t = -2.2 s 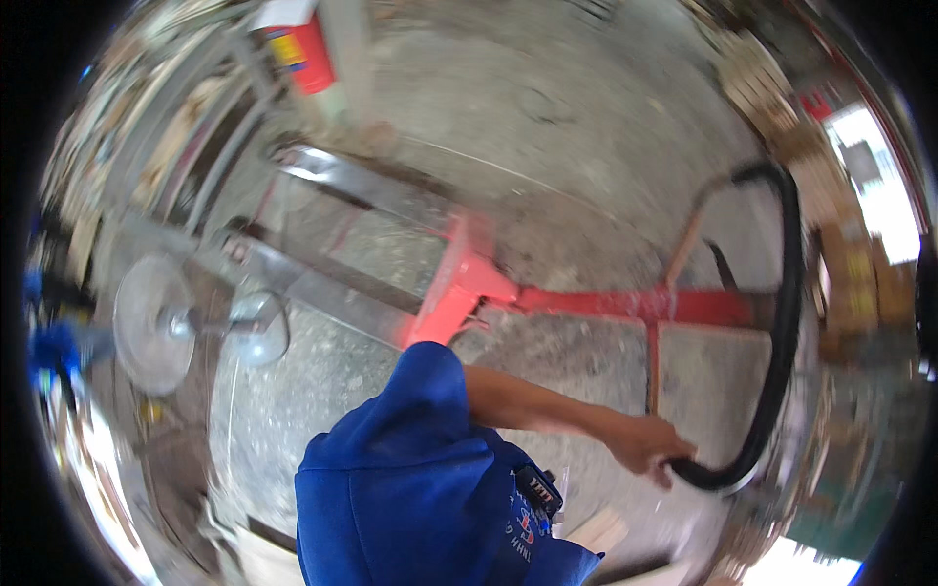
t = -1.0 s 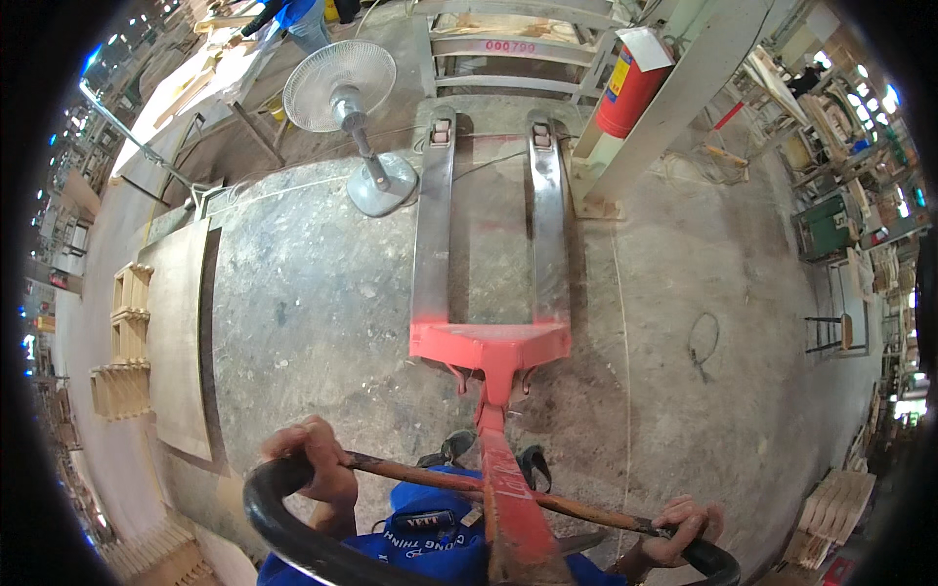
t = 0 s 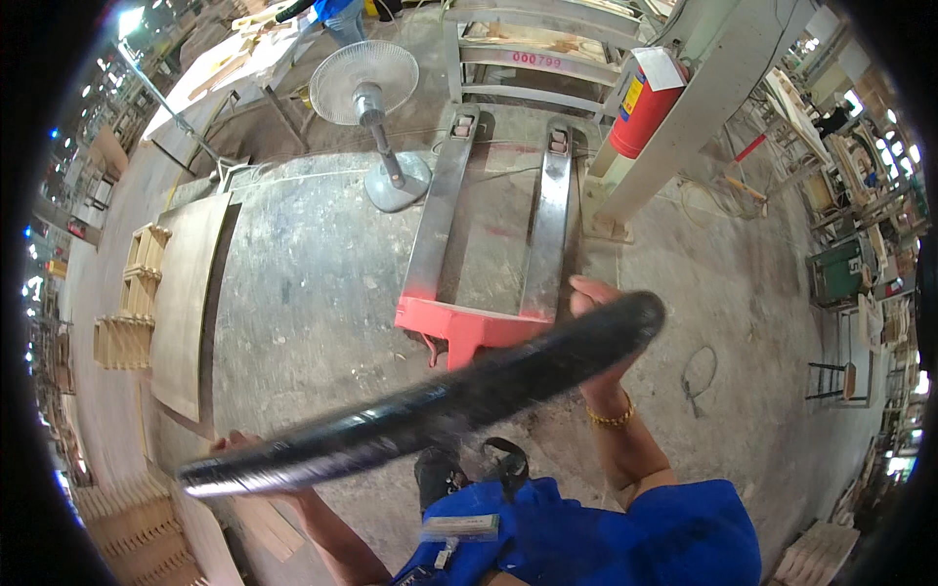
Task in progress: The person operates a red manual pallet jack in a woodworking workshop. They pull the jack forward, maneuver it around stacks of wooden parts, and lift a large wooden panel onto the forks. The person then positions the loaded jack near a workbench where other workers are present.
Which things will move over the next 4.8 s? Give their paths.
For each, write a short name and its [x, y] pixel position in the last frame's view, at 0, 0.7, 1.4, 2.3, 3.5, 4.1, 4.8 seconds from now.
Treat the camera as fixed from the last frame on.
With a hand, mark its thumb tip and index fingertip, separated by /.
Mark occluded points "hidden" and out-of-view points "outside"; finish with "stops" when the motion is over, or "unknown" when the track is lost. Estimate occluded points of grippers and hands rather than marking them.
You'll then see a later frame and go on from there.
red pallet jack: [472, 331] [358, 232] [375, 156] [498, 83] [526, 10] [537, 7] [529, 20]
left hand: [240, 457]/[224, 443] [227, 217]/[223, 222] [281, 96]/[276, 94] outside outside outside [449, 80]/[449, 72]
right hand: [564, 318]/[570, 300] [534, 195]/[528, 204] [541, 103]/[544, 94] [593, 22]/[595, 21] outside outside [582, 100]/[582, 94]

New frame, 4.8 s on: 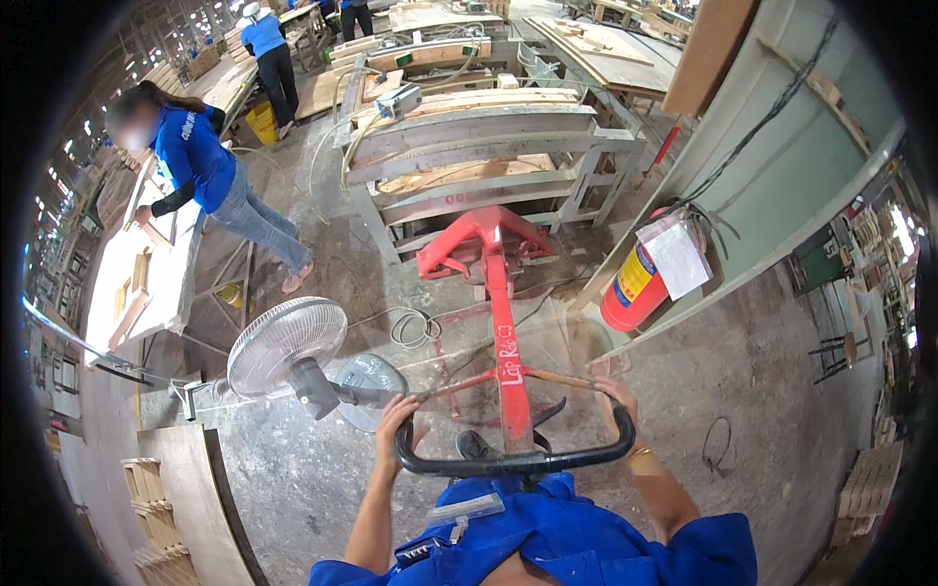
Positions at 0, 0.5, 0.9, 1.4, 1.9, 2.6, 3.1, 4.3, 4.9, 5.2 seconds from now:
red pallet jack: [491, 249] [514, 281] [507, 278] [491, 277] [472, 293] [589, 336] [472, 330] [491, 330] [509, 331] [515, 325]
left hand: [425, 424]/[419, 411] [462, 447]/[453, 437] [473, 497]/[474, 490] [484, 506]/[479, 501] [483, 448]/[471, 438] [505, 412]/[496, 393] [463, 448]/[469, 434] [465, 376]/[444, 354] [468, 374]/[455, 352] [475, 423]/[450, 406]
right hand: [602, 393]/[598, 381] [599, 427]/[602, 418] [583, 475]/[584, 473] [576, 481]/[578, 481] [597, 418]/[606, 420] [569, 382]/[581, 380] [585, 437]/[588, 425] [601, 350]/[619, 333] [611, 365]/[620, 354] [598, 401]/[608, 385]

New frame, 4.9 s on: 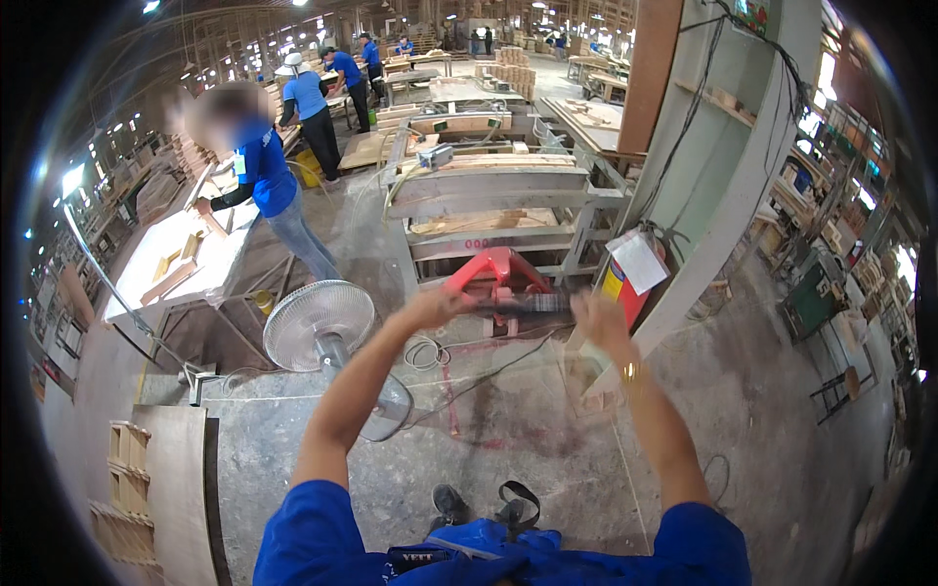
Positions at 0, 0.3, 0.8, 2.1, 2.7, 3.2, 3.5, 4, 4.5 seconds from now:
left hand: [469, 311]/[461, 300] [470, 358]/[452, 335] [464, 332]/[458, 326] [453, 377]/[440, 358] [404, 500]/[399, 500] [364, 546]/[370, 550] [337, 553]/[343, 559] [283, 494]/[292, 502] [264, 467]/[269, 471]
right hand: [573, 305]/[581, 304] [569, 347]/[577, 338] [572, 334]/[585, 337] [582, 364]/[586, 356] [558, 488]/[562, 496] [508, 485]/[515, 481] [458, 502]/[464, 496] [316, 327]/[317, 334] [327, 333]/[326, 336]

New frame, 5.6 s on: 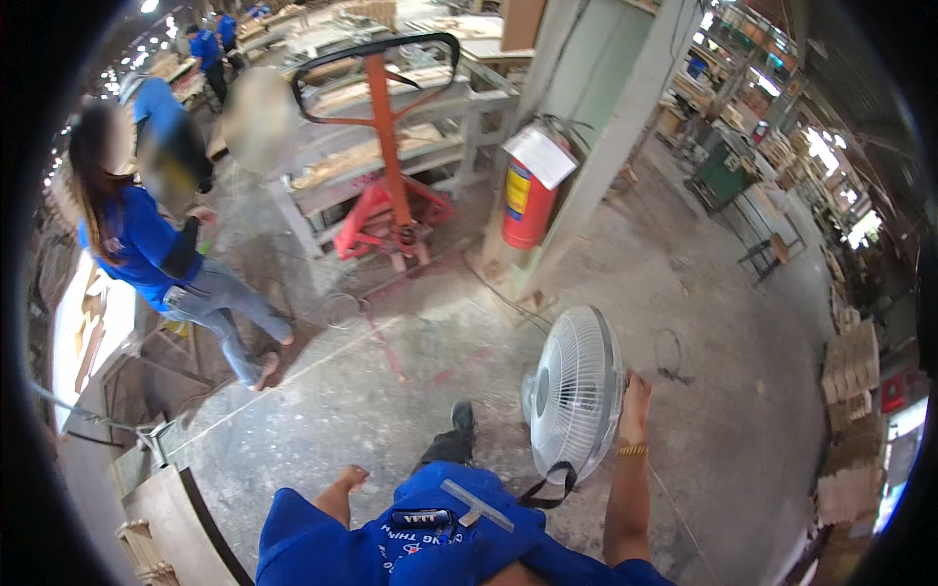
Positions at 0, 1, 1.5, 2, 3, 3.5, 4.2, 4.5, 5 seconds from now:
grey pedestal fan: [575, 396] [648, 314] [644, 300] [628, 307] stops
left hand: [376, 470]/[374, 473] [487, 421]/[480, 426] [490, 452]/[493, 459] [296, 282]/[290, 284] [315, 71]/[309, 67] [269, 273]/[283, 254] [262, 324]/[260, 314] [221, 294]/[223, 287] [211, 273]/[220, 263]
right hand: [631, 372]/[622, 379] [677, 271]/[680, 280] [672, 244]/[678, 251] [484, 69]/[486, 67] [425, 16]/[439, 25] [454, 212]/[451, 232] [331, 272]/[363, 300] [260, 284]/[278, 314] [226, 283]/[243, 300]

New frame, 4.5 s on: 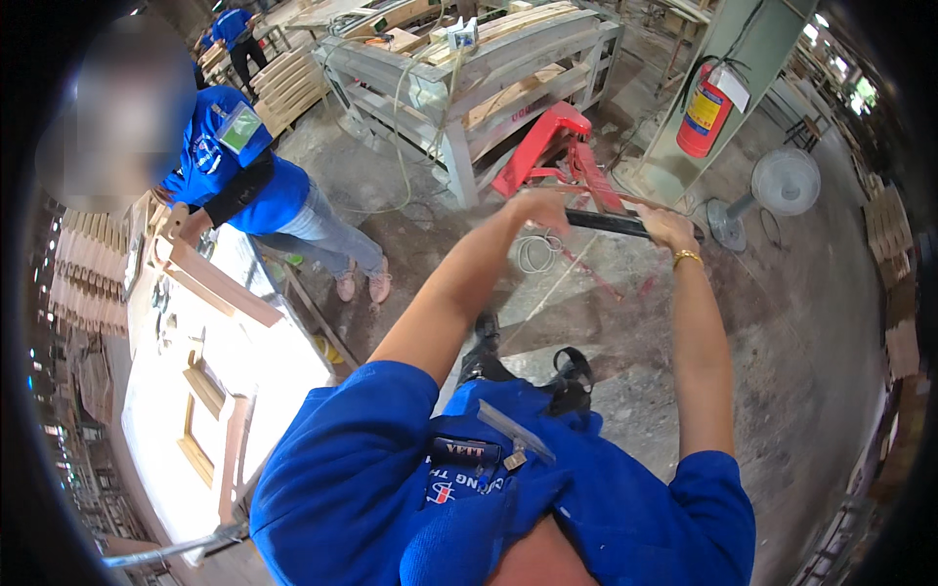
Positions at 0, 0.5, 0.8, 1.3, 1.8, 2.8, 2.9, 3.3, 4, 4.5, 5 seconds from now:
red pallet jack: [569, 146] [566, 143] [565, 142] [565, 148] [566, 155] [545, 195] [551, 187] [557, 184] [551, 193] stops
left hand: [560, 236]/[549, 228] [490, 225]/[489, 210] [512, 234]/[495, 223] [523, 273]/[517, 251] [512, 304]/[502, 281] [410, 333]/[422, 308] [414, 341]/[414, 320] [450, 351]/[447, 337] [455, 353]/[448, 332] [448, 379]/[446, 360] [432, 367]/[432, 349]
right hand: [640, 205]/[650, 234] [575, 217]/[588, 235] [590, 211]/[601, 239] [592, 256]/[604, 264] [582, 292]/[596, 299] [467, 349]/[488, 357] [480, 352]/[498, 360] [530, 355]/[548, 375] [529, 351]/[552, 365] [529, 384]/[551, 391] [510, 385]/[538, 393]

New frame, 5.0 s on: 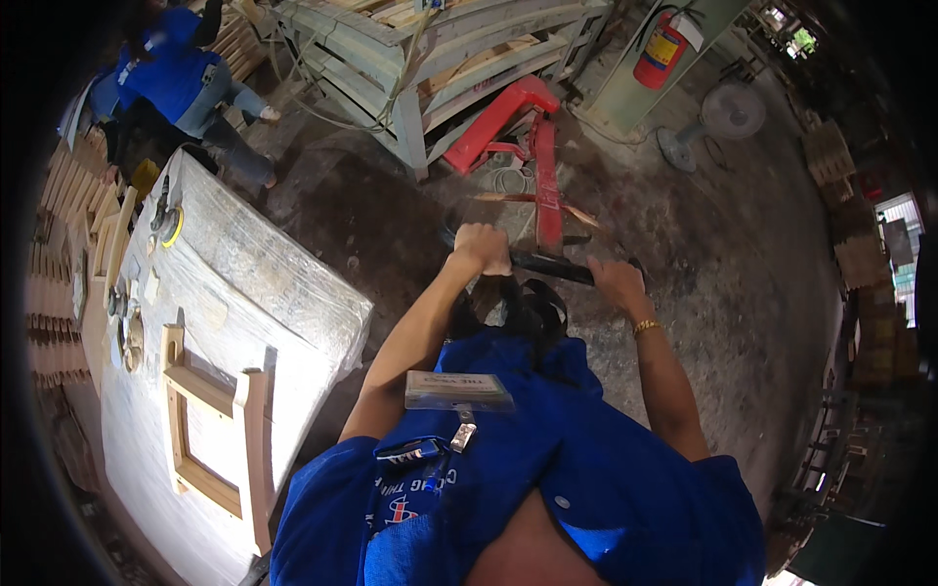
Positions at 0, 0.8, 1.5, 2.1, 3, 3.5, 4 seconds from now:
red pallet jack: [535, 120] [578, 137] [579, 209] [592, 166] [627, 135] [673, 156] [664, 174]
left hand: [500, 266]/[490, 251] [527, 284]/[513, 271] [524, 309]/[512, 292] [510, 326]/[500, 310] [619, 114]/[584, 91] [638, 251]/[606, 225] [606, 298]/[581, 292]
right hand: [586, 265]/[602, 274] [615, 268]/[623, 279] [600, 302]/[605, 301] [612, 315]/[623, 332] [709, 146]/[721, 139] [714, 241]/[729, 227] [702, 286]/[698, 285]

